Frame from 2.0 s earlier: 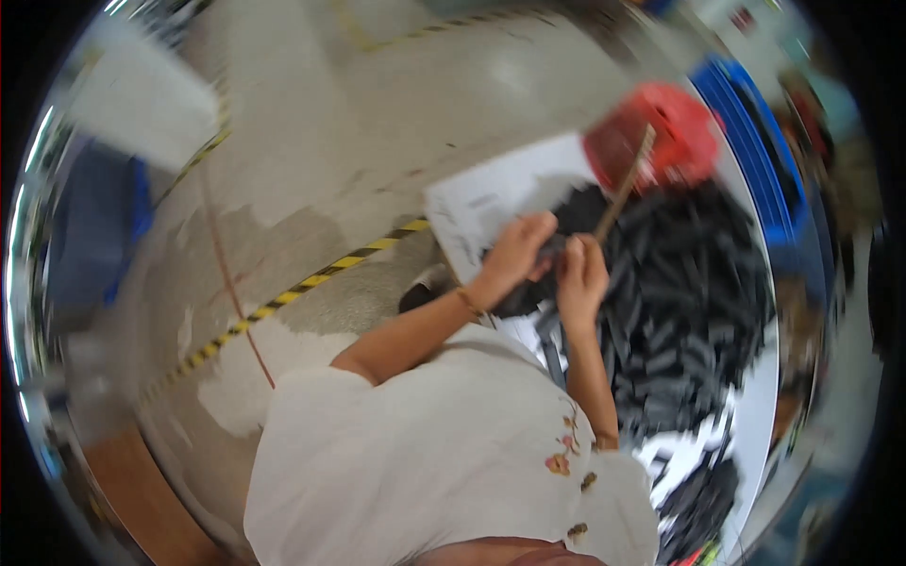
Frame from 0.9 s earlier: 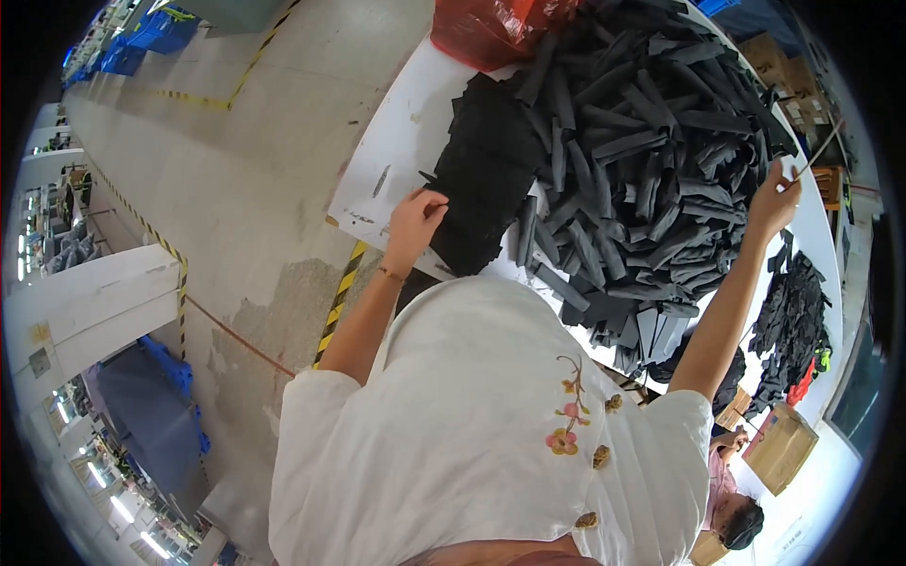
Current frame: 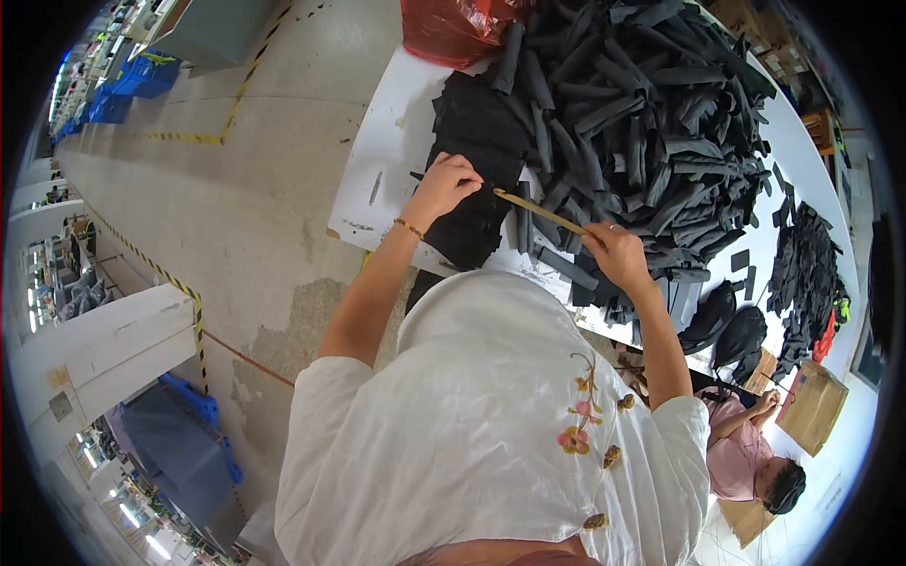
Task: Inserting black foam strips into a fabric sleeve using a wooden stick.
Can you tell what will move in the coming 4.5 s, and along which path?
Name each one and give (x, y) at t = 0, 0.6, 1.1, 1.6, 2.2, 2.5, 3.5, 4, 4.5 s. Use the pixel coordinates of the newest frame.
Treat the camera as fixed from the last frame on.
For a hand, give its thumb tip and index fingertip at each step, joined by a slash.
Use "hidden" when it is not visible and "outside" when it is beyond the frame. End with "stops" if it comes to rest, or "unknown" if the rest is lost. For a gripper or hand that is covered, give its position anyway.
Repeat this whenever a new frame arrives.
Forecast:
wooden stick: (546, 215) (461, 202) (466, 161) (470, 184) (497, 216) (506, 256) (796, 82) (670, 150) (546, 220)
dark gray fabric sleeve: (464, 187) (458, 202) (451, 164) (453, 173) (450, 175) (433, 188) (699, 78) hidden hidden
left hand: (477, 187)/(477, 183) (446, 167)/(458, 162) (456, 162)/(460, 151) (446, 145)/(466, 148) (459, 149)/(477, 160) (382, 125)/(400, 131) (501, 223)/(504, 241) (464, 213)/(460, 206) (470, 201)/(468, 194)
right hand: (588, 239)/(590, 229) (496, 227)/(500, 221) (495, 208)/(499, 201) (497, 231)/(502, 226) (521, 252)/(523, 256) (549, 299)/(553, 302) (753, 78)/(738, 84) (701, 154)/(698, 152) (595, 242)/(592, 231)

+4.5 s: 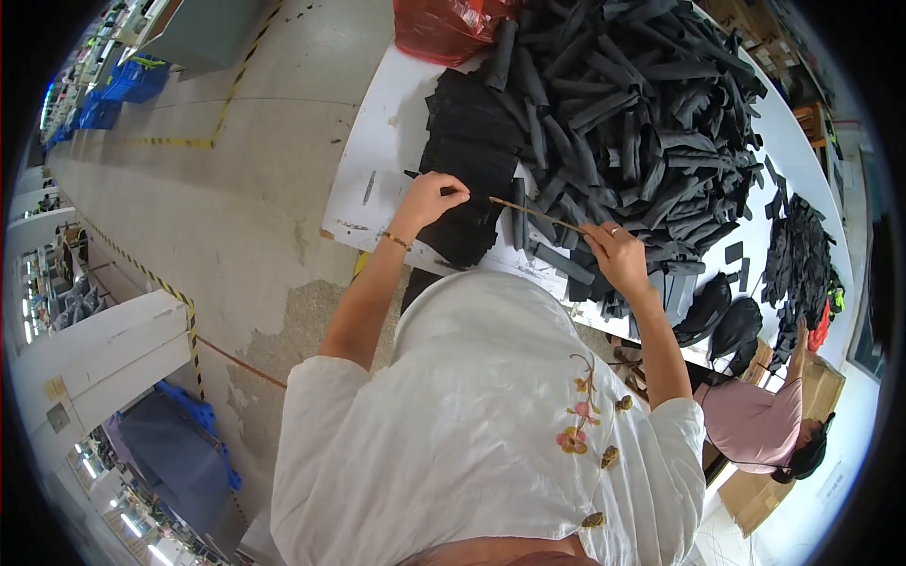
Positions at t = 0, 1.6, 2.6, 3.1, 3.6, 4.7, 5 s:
wooden stick: (542, 216) (517, 244) (484, 165) (601, 127) (767, 156) (540, 226) (534, 219)
dark gray fabric sleeve: (460, 194) (464, 195) (478, 212) (548, 207) hidden hidden hidden
left hand: (466, 198)/(464, 192) (437, 141)/(451, 151) (433, 144)/(442, 150) (546, 226)/(537, 247) (453, 193)/(457, 208) (478, 192)/(480, 188) (498, 199)/(503, 194)
right hand: (591, 238)/(588, 227) (538, 275)/(542, 273) (500, 232)/(498, 222) (575, 186)/(573, 206) (744, 155)/(735, 167) (582, 257)/(584, 251) (566, 245)/(567, 236)

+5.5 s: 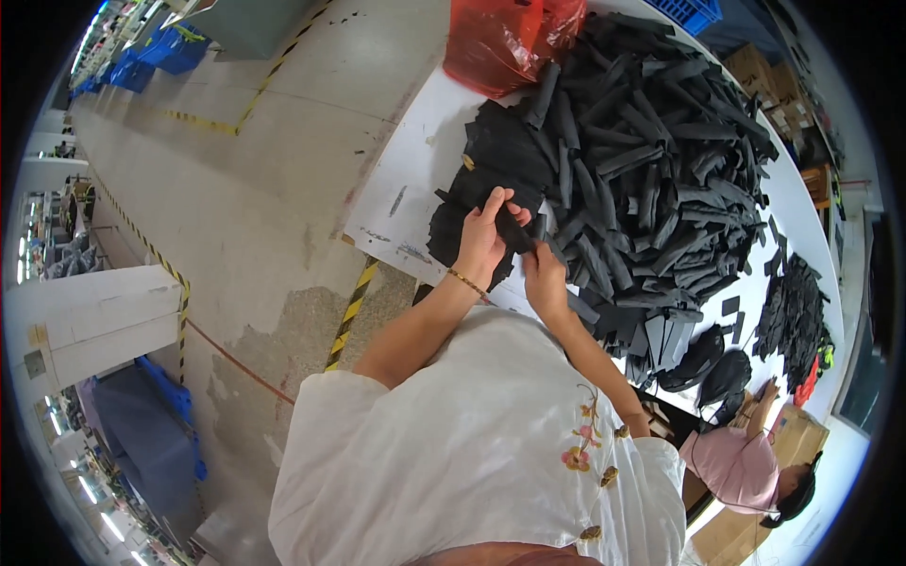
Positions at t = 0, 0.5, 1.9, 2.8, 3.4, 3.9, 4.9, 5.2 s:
wooden stick: (503, 209) (538, 272) (591, 182) (679, 204) (558, 263) (518, 230) (519, 266) (519, 311)
dark gray fabric sleeve: (497, 209) (501, 211) (545, 247) hidden hidden hidden hidden hidden
dark gray fabric sleeve: hidden hidden hidden hidden (491, 217) (513, 223) (496, 213) (472, 229)
left hand: (499, 188)/(509, 195) (486, 156)/(500, 168) (544, 215)/(549, 224) (469, 205)/(471, 199) (494, 225)/(494, 221) (522, 217)/(513, 192) (502, 185)/(517, 200) (444, 155)/(457, 165)
right hand: (529, 253)/(530, 250) (555, 316)/(561, 318) (558, 246)/(565, 254) (665, 254)/(665, 255) (597, 292)/(598, 287) (539, 272)/(538, 259) (541, 305)/(540, 306) (553, 357)/(554, 357)

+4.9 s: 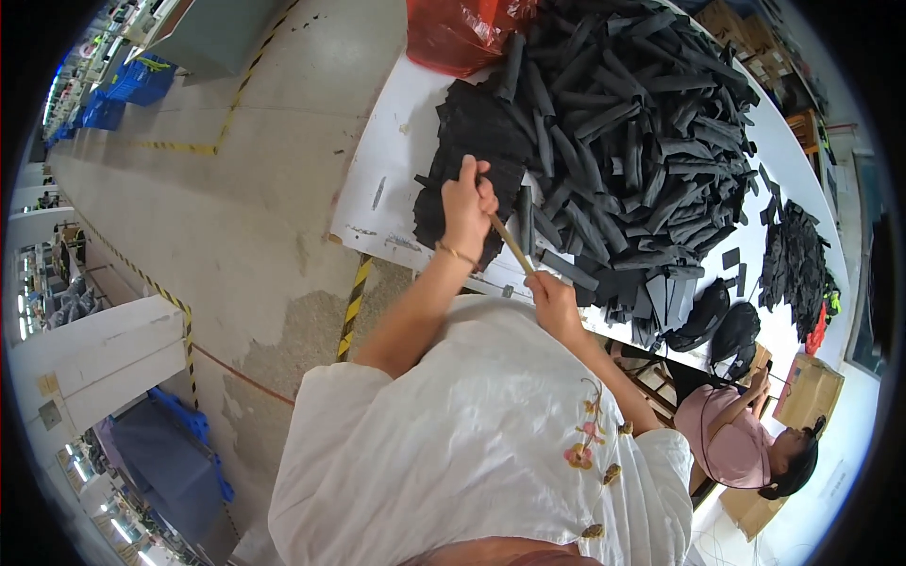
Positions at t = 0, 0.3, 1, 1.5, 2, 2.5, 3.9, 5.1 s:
wooden stick: (510, 242) (515, 288) (608, 147) (636, 208) (721, 171) (553, 238) (506, 239) (737, 192)
dark gray fabric sleeve: (478, 191) (457, 211) (540, 219) (584, 212) hidden hidden hidden hidden
dark gray fabric sleeve: hidden hidden hidden hidden hidden (477, 200) (467, 193) (681, 209)
left hand: (481, 162)/(498, 176) (419, 141)/(434, 149) (540, 196)/(544, 194) (558, 244)/(554, 262) (467, 217)/(465, 211) (478, 204)/(481, 202) (455, 153)/(459, 169) (546, 248)/(531, 273)
right hand: (536, 279)/(536, 280) (556, 330)/(557, 330) (551, 205)/(557, 208) (624, 193)/(629, 197) (700, 218)/(701, 219) (591, 270)/(593, 262) (527, 275)/(534, 277) (700, 195)/(688, 203)

